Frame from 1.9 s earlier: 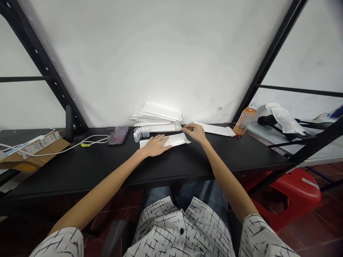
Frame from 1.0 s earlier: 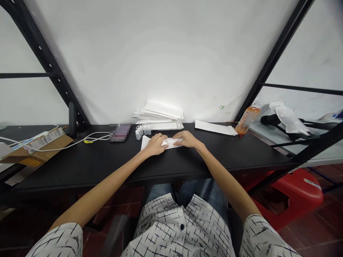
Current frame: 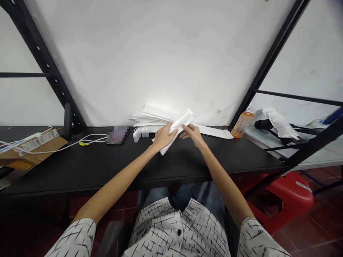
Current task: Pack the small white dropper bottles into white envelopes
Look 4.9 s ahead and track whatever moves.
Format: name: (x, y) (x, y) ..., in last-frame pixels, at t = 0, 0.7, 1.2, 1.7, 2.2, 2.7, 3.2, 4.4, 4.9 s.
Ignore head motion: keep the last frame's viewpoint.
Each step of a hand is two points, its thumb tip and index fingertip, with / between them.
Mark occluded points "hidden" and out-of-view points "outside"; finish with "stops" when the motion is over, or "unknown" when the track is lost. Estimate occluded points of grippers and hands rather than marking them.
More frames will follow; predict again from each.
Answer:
white padded envelope: (175, 131) (171, 140) (175, 136) (174, 136) (174, 137) (176, 138) (185, 114) (161, 113) (162, 114)
left hand: (176, 131)/(173, 124) (177, 137)/(171, 131) (179, 135)/(175, 132) (178, 136)/(174, 134) (179, 136)/(174, 138) (179, 134)/(177, 136) (164, 122)/(169, 134) (174, 132)/(175, 142) (175, 134)/(175, 143)
right hand: (181, 124)/(181, 127) (173, 133)/(177, 136) (176, 130)/(177, 134) (176, 131)/(177, 135) (176, 132)/(179, 136) (177, 132)/(180, 130) (189, 111)/(192, 115) (178, 114)/(177, 117) (208, 136)/(206, 133)

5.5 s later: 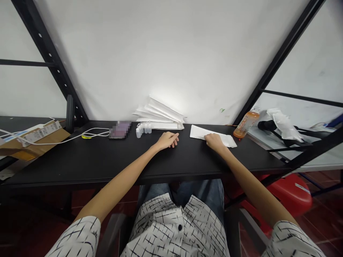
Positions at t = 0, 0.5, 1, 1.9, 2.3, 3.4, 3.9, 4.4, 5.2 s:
white padded envelope: (213, 136) (187, 137) (165, 151) (146, 148) stops
bunch of white envelopes: (163, 114) (163, 114) (163, 114) (163, 114) (163, 114) (163, 114) (167, 127) (167, 128) (202, 112)
small white dropper bottle: hidden (149, 129) (149, 129) (149, 129) (165, 124) (169, 139) hidden hidden hidden
left hand: (179, 134)/(178, 142) (162, 119)/(162, 129) (178, 151)/(173, 147) (162, 152)/(162, 146) (160, 147)/(163, 143) (158, 140)/(159, 141) stops
right hand: (210, 140)/(207, 141) (193, 140)/(188, 139) (181, 152)/(175, 149) (152, 123)/(149, 123) (165, 120)/(167, 122) (172, 142)/(170, 142) (174, 133)/(167, 116) (172, 131)/(171, 125) (208, 115)/(210, 110)

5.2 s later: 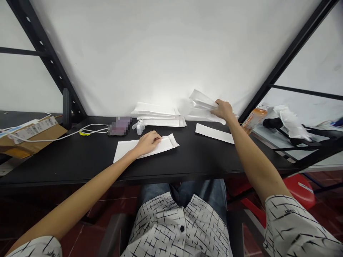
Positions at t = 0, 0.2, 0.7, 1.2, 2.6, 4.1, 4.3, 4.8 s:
white padded envelope: (146, 147) (146, 147) (146, 147) (146, 147) (128, 148) (163, 128) (178, 125) (184, 121)
white padded envelope: (217, 133) (217, 133) (217, 133) (218, 137) (211, 138) stops
bunch of white envelopes: (206, 109) (208, 114) (205, 119) (209, 122) stops
left hand: (160, 140)/(161, 141) (160, 139)/(161, 142) (159, 139)/(161, 142) (159, 139)/(160, 141) (146, 144)/(147, 146) (170, 118)/(171, 113) (177, 128)/(169, 106) (169, 129)/(172, 119)
right hand: (212, 111)/(214, 106) (214, 119)/(213, 115) (211, 126)/(207, 123) (203, 136)/(206, 136) (140, 122)/(141, 125) (178, 123)/(182, 130) (192, 114)/(196, 123) (187, 121)/(192, 132)

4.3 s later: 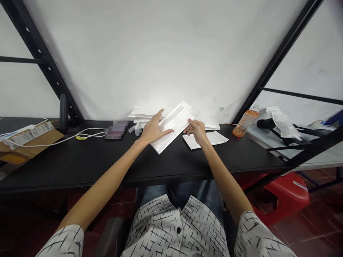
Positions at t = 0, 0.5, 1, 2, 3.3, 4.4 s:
white padded envelope: (173, 127) (179, 124) (193, 119) (205, 118) stops
white padded envelope: (206, 139) (206, 139) (206, 139) (206, 139) (197, 142) (191, 147)
left hand: (173, 130)/(164, 110) (165, 132)/(168, 122) (168, 130)/(168, 123) (175, 144)/(176, 142) (139, 131)/(133, 120) (134, 128)/(135, 127)
right hand: (186, 116)/(191, 126) (182, 123)/(187, 134) (202, 111)/(200, 123) (208, 118)/(208, 124) (192, 139)/(202, 142) (184, 142)/(195, 145)

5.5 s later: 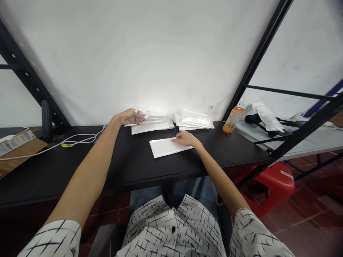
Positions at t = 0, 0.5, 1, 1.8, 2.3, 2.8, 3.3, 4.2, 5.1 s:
white padded envelope: (173, 146) (165, 143) (158, 143) (158, 143) (158, 143) (160, 142) (159, 143) (157, 144) (156, 143)
small white dropper bottle: (140, 115) (144, 117) (163, 133) (162, 139) (163, 137) (183, 128) (185, 128) (183, 128) (173, 141)
small white dropper bottle: (140, 115) (144, 117) (163, 132) (163, 139) (172, 135) (180, 132) stops
small white dropper bottle: (138, 114) (141, 116) (159, 134) (155, 139) (156, 137) (155, 135) stops
left hand: (145, 119)/(141, 116) (151, 122)/(147, 121) (161, 135)/(165, 130) (163, 142)/(160, 124) (153, 135)/(156, 134) (155, 140)/(155, 129) (149, 135)/(150, 125) (166, 151)/(165, 139) (163, 144)/(162, 143)
right hand: (172, 141)/(179, 143) (164, 144)/(170, 144) (160, 132)/(165, 130) (158, 138)/(162, 136) (160, 146)/(161, 138) (181, 131)/(182, 128) (184, 130)/(185, 127) (182, 126)/(181, 129) (174, 135)/(177, 139)

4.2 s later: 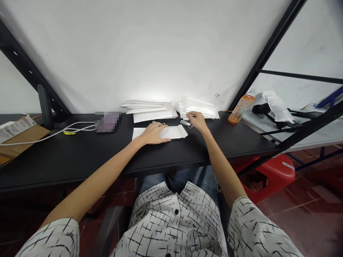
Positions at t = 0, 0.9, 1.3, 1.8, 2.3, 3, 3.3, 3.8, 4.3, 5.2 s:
white padded envelope: (160, 133) (159, 132) (153, 132) (147, 132) (146, 134) (139, 135) (138, 136) (140, 134) stops
small white dropper bottle: (188, 116) (177, 129) hidden hidden hidden hidden hidden hidden hidden hidden
small white dropper bottle: (185, 123) (185, 123) (185, 123) (185, 123) (183, 118) (165, 129) hidden hidden hidden hidden
small white dropper bottle: (162, 124) (162, 124) (162, 124) (162, 124) (162, 124) (162, 124) (155, 122) (172, 110) (164, 128) hidden
left hand: (170, 140)/(168, 128) (167, 134)/(165, 132) (166, 138)/(164, 130) (166, 138)/(164, 125) (167, 139)/(164, 130) (161, 139)/(159, 129) (158, 138)/(156, 129) (160, 138)/(157, 129) stops
right hand: (187, 115)/(185, 118) (178, 124)/(181, 128) (175, 132)/(174, 130) (190, 122)/(190, 122) (186, 121)/(186, 122) (169, 121)/(169, 121) (162, 124)/(160, 123) (176, 115)/(178, 117) (169, 127)/(171, 128) (164, 133)/(162, 130)

